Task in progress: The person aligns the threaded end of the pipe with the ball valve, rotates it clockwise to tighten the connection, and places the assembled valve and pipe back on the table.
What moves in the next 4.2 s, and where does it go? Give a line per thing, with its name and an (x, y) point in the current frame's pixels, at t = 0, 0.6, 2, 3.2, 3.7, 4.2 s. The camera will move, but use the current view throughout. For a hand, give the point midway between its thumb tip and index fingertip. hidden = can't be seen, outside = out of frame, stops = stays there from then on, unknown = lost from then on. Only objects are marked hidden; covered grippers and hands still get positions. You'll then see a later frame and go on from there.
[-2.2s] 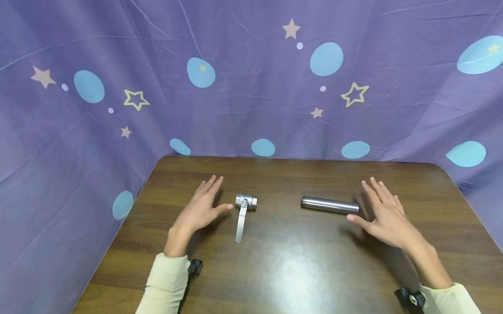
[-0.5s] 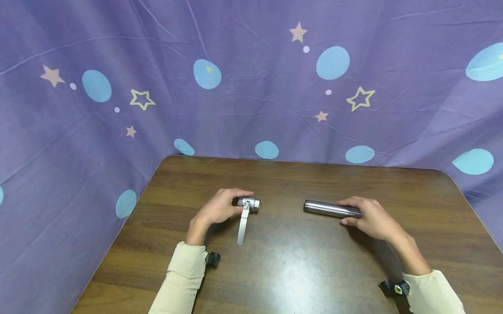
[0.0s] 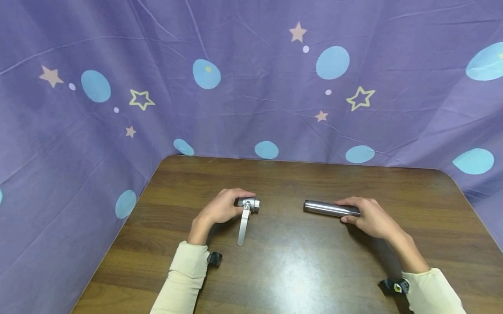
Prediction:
silver ball valve with lever handle: (248, 206) (251, 203) (277, 180) stops
threaded steel pipe: (333, 209) (335, 207) (328, 183) (322, 185) stops
left hand: (245, 202) (247, 197) (270, 178) stops
right hand: (332, 211) (336, 206) (332, 183) (325, 184) stops

